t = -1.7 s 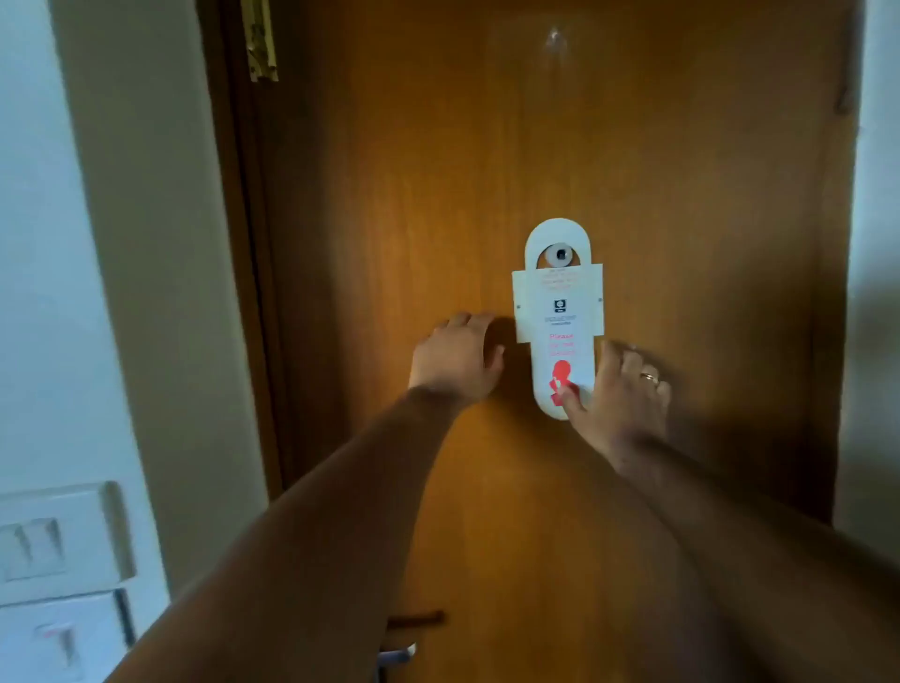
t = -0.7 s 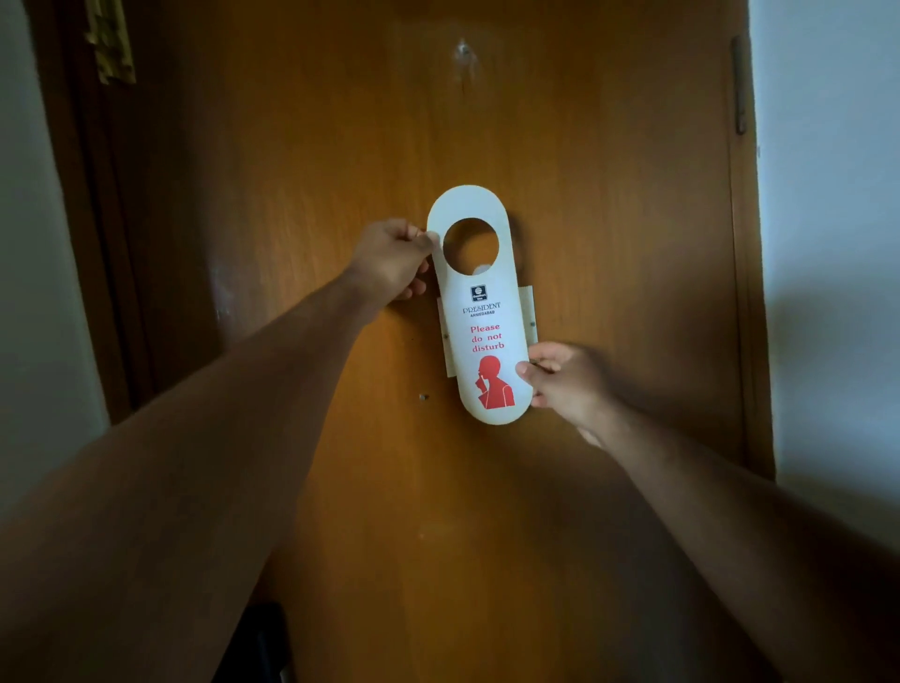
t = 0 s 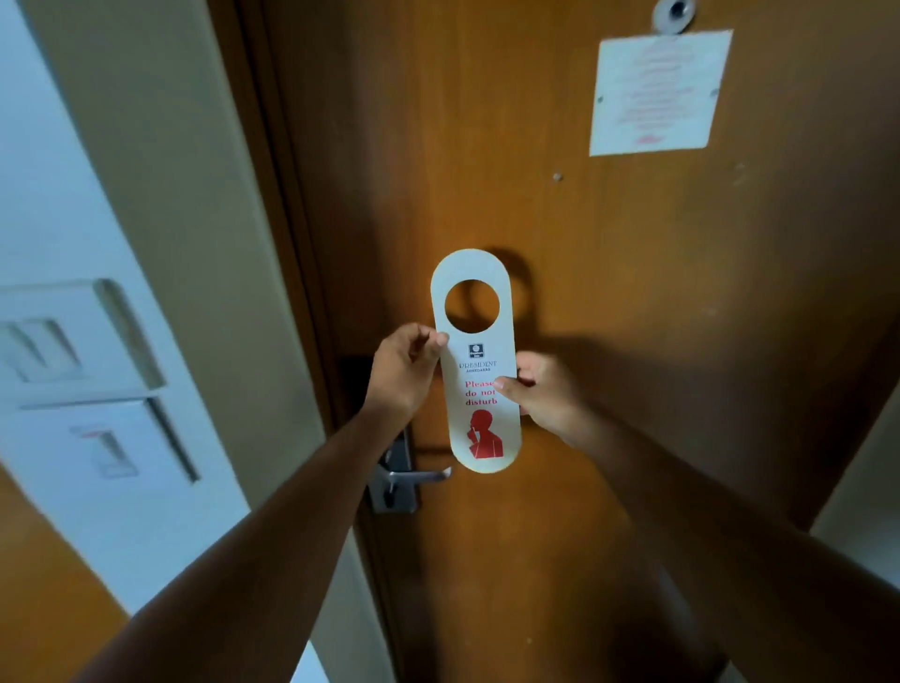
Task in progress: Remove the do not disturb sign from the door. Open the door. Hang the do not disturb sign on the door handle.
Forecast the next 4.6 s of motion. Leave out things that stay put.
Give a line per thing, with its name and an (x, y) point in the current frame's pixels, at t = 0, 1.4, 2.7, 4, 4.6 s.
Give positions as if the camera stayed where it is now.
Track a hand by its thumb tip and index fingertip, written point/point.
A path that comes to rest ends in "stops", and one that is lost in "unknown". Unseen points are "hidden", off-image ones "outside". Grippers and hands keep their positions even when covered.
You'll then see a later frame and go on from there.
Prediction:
white do not disturb sign: (477, 362) (503, 428) hidden outside outside
brown wooden door: (584, 310) (570, 352) outside outside outside
left hand: (445, 332)/(443, 347) (453, 521)/(438, 528) unknown
right hand: (496, 381)/(491, 370) (510, 469)/(510, 448) unknown

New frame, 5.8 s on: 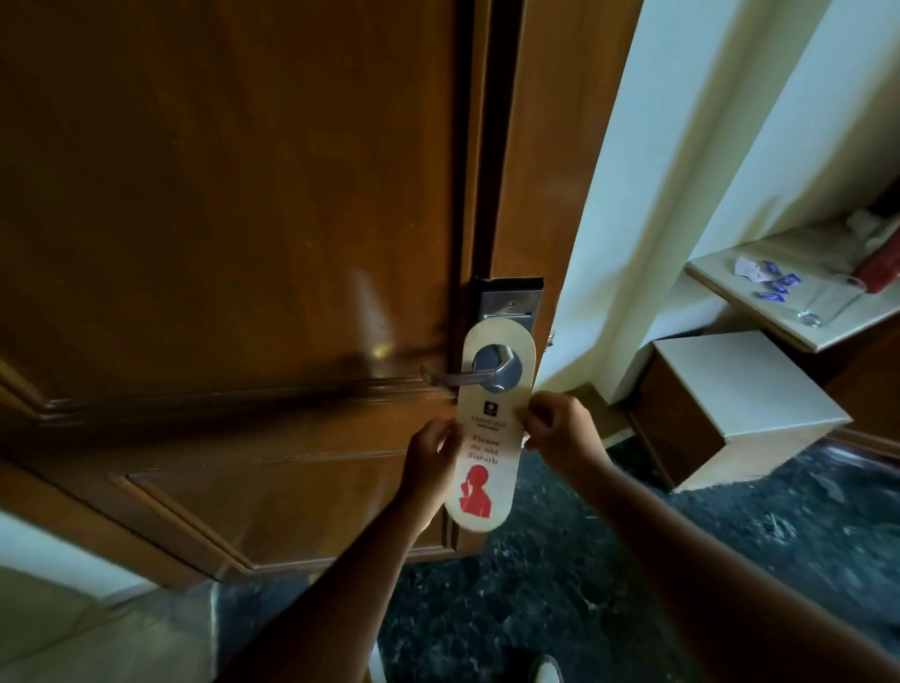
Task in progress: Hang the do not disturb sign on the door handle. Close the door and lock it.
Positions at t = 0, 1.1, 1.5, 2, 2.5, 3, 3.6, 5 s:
white do not disturb sign: (489, 423) (494, 402) (494, 402) (494, 402) (494, 402) (494, 402) hidden hidden
brown wooden door: (309, 253) (309, 253) (267, 228) (252, 208) (268, 242) (213, 319) hidden hidden
left hand: (459, 426)/(468, 433) (451, 428)/(432, 412) (502, 363)/(467, 375) (511, 355)/(485, 372) (512, 410)/(489, 429) (490, 608)/(452, 613) unknown
right hand: (518, 410)/(511, 413) (544, 396)/(544, 389) (480, 225)/(474, 153) (451, 195)/(435, 98) (460, 245)/(438, 134) (441, 475)/(370, 363) unknown

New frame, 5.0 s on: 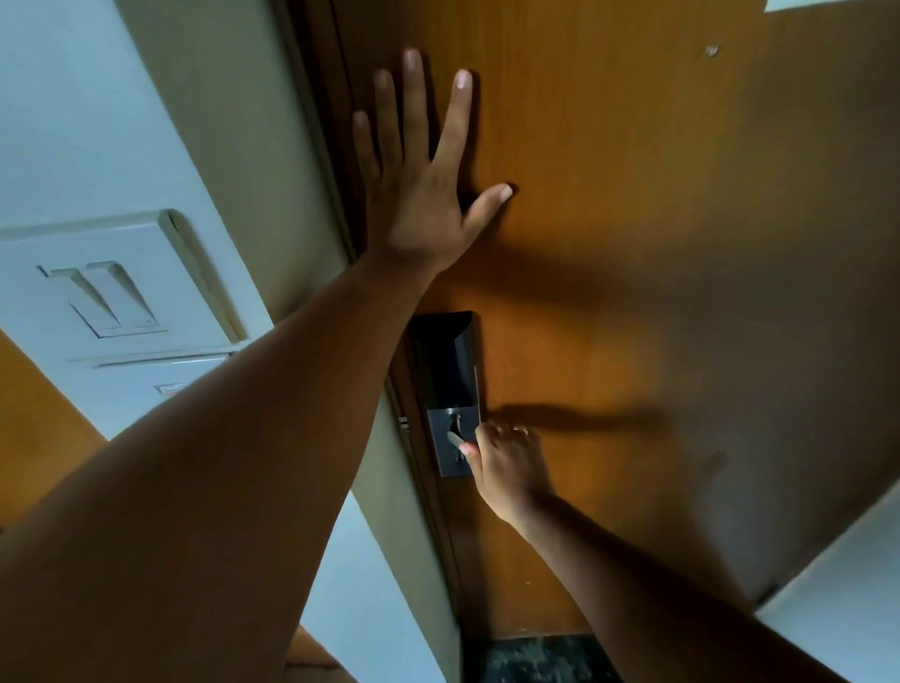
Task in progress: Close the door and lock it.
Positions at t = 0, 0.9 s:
right hand: (463, 441)/(481, 453) (456, 420)/(467, 407)

